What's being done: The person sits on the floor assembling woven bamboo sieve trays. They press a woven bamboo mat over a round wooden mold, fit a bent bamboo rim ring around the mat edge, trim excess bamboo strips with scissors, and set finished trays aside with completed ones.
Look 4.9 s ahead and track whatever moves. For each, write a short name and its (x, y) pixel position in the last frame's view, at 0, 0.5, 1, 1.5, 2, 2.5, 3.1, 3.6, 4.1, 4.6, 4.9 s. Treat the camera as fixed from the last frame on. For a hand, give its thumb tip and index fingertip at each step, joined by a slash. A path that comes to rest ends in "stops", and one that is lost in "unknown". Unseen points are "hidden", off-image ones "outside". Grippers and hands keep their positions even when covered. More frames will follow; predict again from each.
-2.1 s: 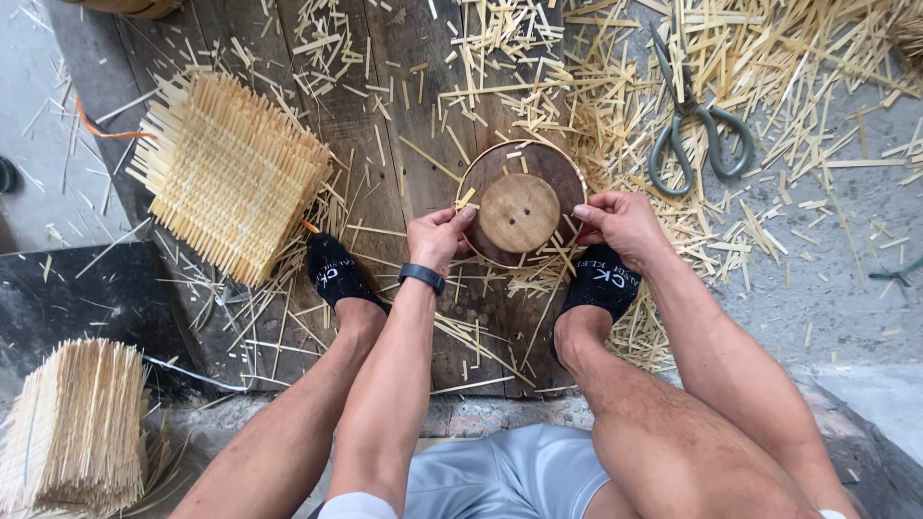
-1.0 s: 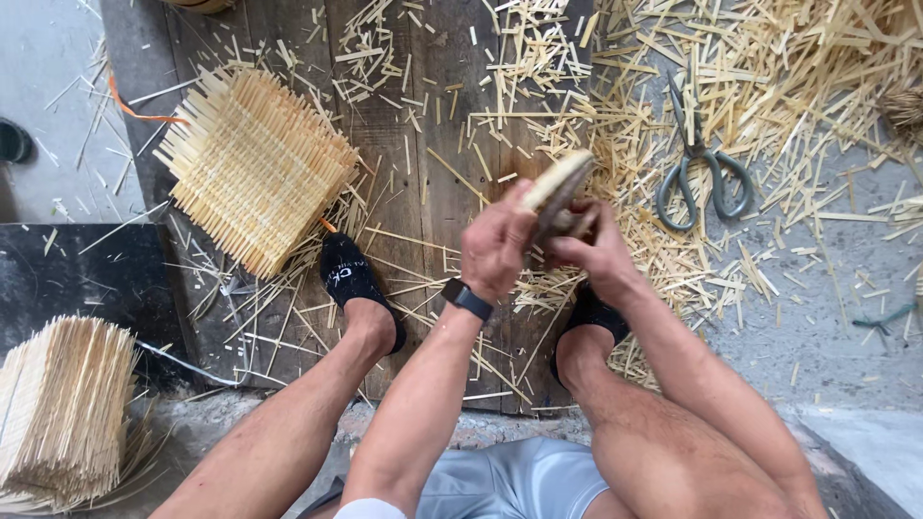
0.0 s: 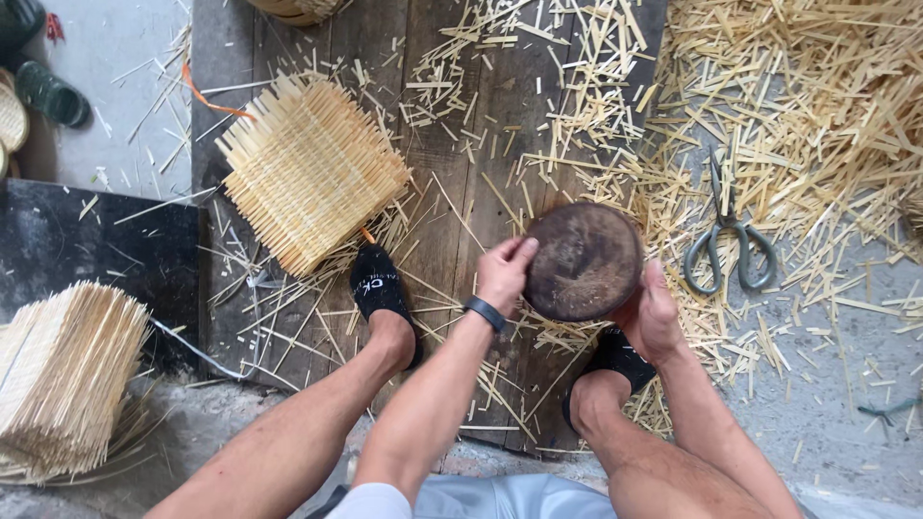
round wooden mold: (581, 261) (548, 240) (544, 238) hidden hidden hidden hidden hidden hidden hidden hidden
square woven bamboo mat: (313, 170) (314, 154) (380, 152) (548, 242) (554, 251) (554, 265) stops
bamboo rim ring: hidden hidden hidden hidden hidden hidden hidden hidden hidden (720, 326) (659, 256)
bunch of bamboo rings: hidden hidden hidden hidden hidden outside (895, 507) (771, 428) stops
bunch of bamboo rings: hidden hidden hidden hidden hidden outside outside outside (833, 419) (785, 368) (785, 368)
left hand: (535, 241)/(531, 236) (348, 219)/(334, 186) (421, 201)/(398, 172) (530, 300)/(577, 282) (481, 246)/(471, 232) (406, 240)/(375, 215) (335, 236)/(323, 223) (334, 248)/(327, 243) (360, 229)/(359, 224) (600, 268)/(639, 284) (659, 301)/(681, 288)
right hand: (651, 266)/(606, 257) (596, 279)/(585, 286) (618, 274)/(602, 280) (632, 257)/(613, 250) (600, 261)/(606, 254) (816, 357)/(845, 366) (720, 422)/(722, 429) (885, 429)/(889, 435) (758, 439)/(758, 433) (796, 404)/(788, 372) (656, 369)/(721, 305)

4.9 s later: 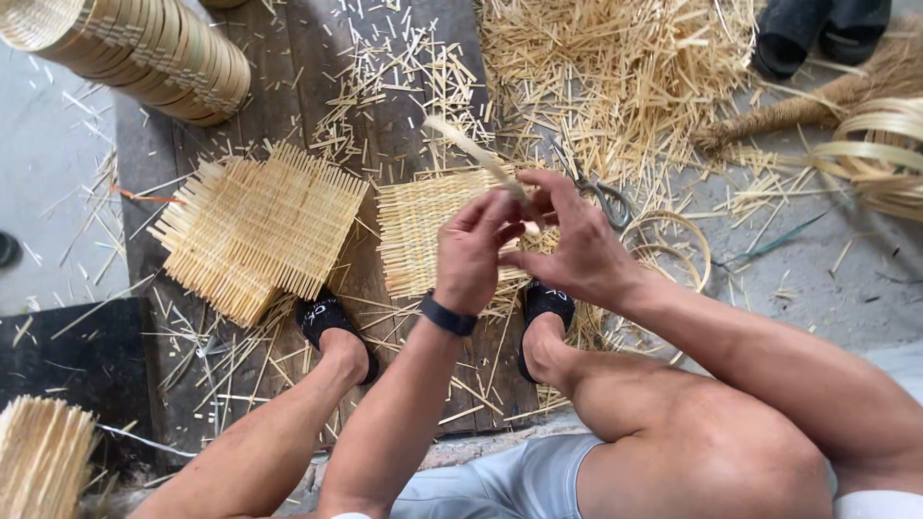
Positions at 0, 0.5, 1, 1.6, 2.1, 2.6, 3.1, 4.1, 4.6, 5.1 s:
square woven bamboo mat: (440, 231) (440, 231) (440, 231) (440, 231) (440, 231) (440, 231) (440, 231) (440, 231) (458, 219) (450, 224)
bamboo rim ring: (483, 166) (512, 261) (445, 147) (460, 205) (457, 205) (446, 215) (455, 238) stops
left hand: (499, 199)/(512, 189) (403, 120)/(447, 202) (341, 163)/(381, 169) (387, 169)/(389, 196) (372, 183)/(397, 203) (376, 213)/(384, 217) (406, 244)/(399, 238) (411, 243)/(404, 239) (450, 197)/(450, 188) (452, 195)/(453, 194)
right hand: (512, 242)/(530, 182) (452, 210)/(447, 197) (528, 106)/(501, 132) (525, 150)/(507, 191) (531, 157)/(507, 180) (505, 198)/(502, 196) (500, 226)/(503, 220) (506, 230)/(510, 225) (439, 296)/(429, 238) (449, 236)/(449, 203)

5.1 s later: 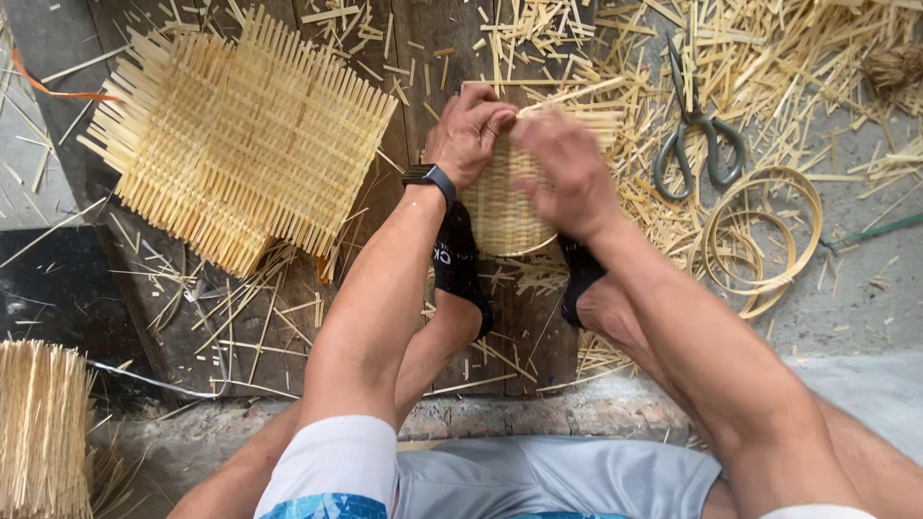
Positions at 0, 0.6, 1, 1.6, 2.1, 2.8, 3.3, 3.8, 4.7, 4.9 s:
square woven bamboo mat: (516, 180) (511, 189) (551, 191) (550, 183) (525, 185) (524, 188) (512, 173) (511, 178) (514, 178) (506, 177)
metal scissors: (692, 127) (692, 127) (692, 127) (717, 170) (611, 178) (614, 159) (589, 143) (597, 147) (598, 150) (602, 153)
left hand: (511, 113)/(510, 109) (509, 132)/(500, 126) (505, 234)/(511, 223) (551, 205)/(525, 136) (548, 202)/(497, 150) (529, 221)/(515, 154) (541, 208)/(516, 138) (532, 216)/(503, 138) (532, 213)/(513, 139) (517, 219)/(514, 144)
right hand: (505, 184)/(512, 137) (654, 49)/(638, 46) (689, 167)/(704, 141) (654, 206)/(665, 214) (602, 207)/(635, 177) (614, 169)/(639, 156) (615, 159)/(638, 151) (613, 164)/(626, 152) (604, 175)/(636, 145) (611, 163)/(632, 157)

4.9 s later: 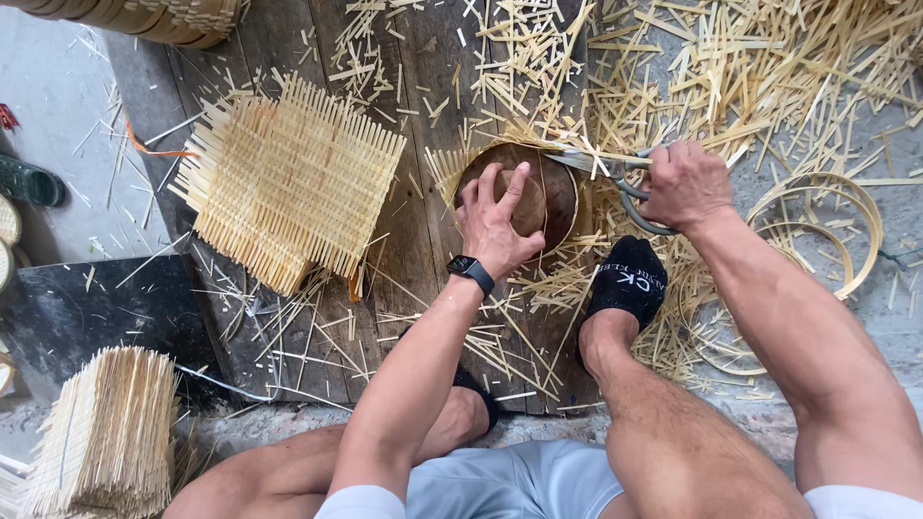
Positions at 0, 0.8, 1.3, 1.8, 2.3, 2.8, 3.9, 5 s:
round wooden mold: (516, 199) (514, 197) (524, 198) (522, 206) (520, 206) (534, 220) (531, 208) (603, 216)
square woven bamboo mat: (512, 199) (513, 194) (524, 198) (522, 204) (520, 206) (534, 220) (530, 211) (498, 181)
metal scissors: (613, 169) (614, 165) (612, 164) (621, 168) (629, 169) (712, 152) stops
bamboo rim ring: (516, 199) (514, 197) (524, 198) (522, 204) (520, 206) (534, 220) (530, 211) (498, 181)
left hand: (536, 238)/(526, 166) (552, 222)/(503, 152) (555, 241)/(551, 159) (525, 255)/(568, 190) (528, 252)/(569, 202) (531, 156)/(521, 151) (487, 233)/(488, 228) (450, 167)/(464, 171)
right hand: (639, 177)/(662, 169) (640, 180)/(670, 160) (641, 183)/(668, 156) (647, 175)/(666, 157) (660, 171)/(681, 174) (595, 206)/(607, 197) (580, 229)/(578, 233) (647, 216)/(612, 212)

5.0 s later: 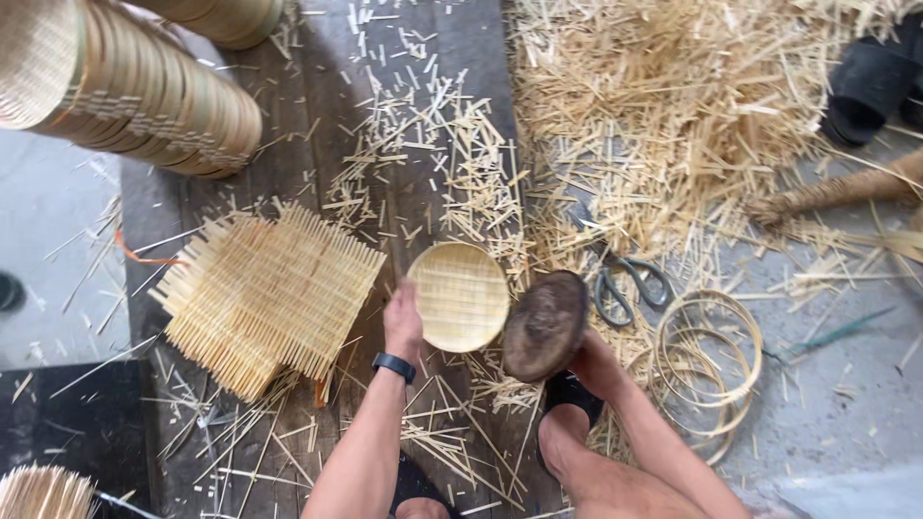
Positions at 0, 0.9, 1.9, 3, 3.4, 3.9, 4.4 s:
round wooden mold: (545, 326) (482, 300) hidden hidden hidden hidden hidden
square woven bamboo mat: (303, 291) (303, 291) (473, 301) (480, 330) stops
bamboo rim ring: (708, 346) (708, 346) (708, 346) (686, 379) (608, 458) (499, 304) (488, 344)
left hand: (416, 284)/(427, 288) (430, 298)/(407, 276) (426, 312)/(415, 300) (438, 295)/(431, 283) (498, 294)/(508, 369) (400, 296)/(450, 299) (418, 274)/(413, 300)
right hand: (578, 326)/(551, 323) (517, 320)/(514, 313) (514, 308)/(524, 295) (740, 355)/(743, 348) (528, 366)/(545, 360) (554, 274)/(547, 247) (540, 272)/(544, 307)

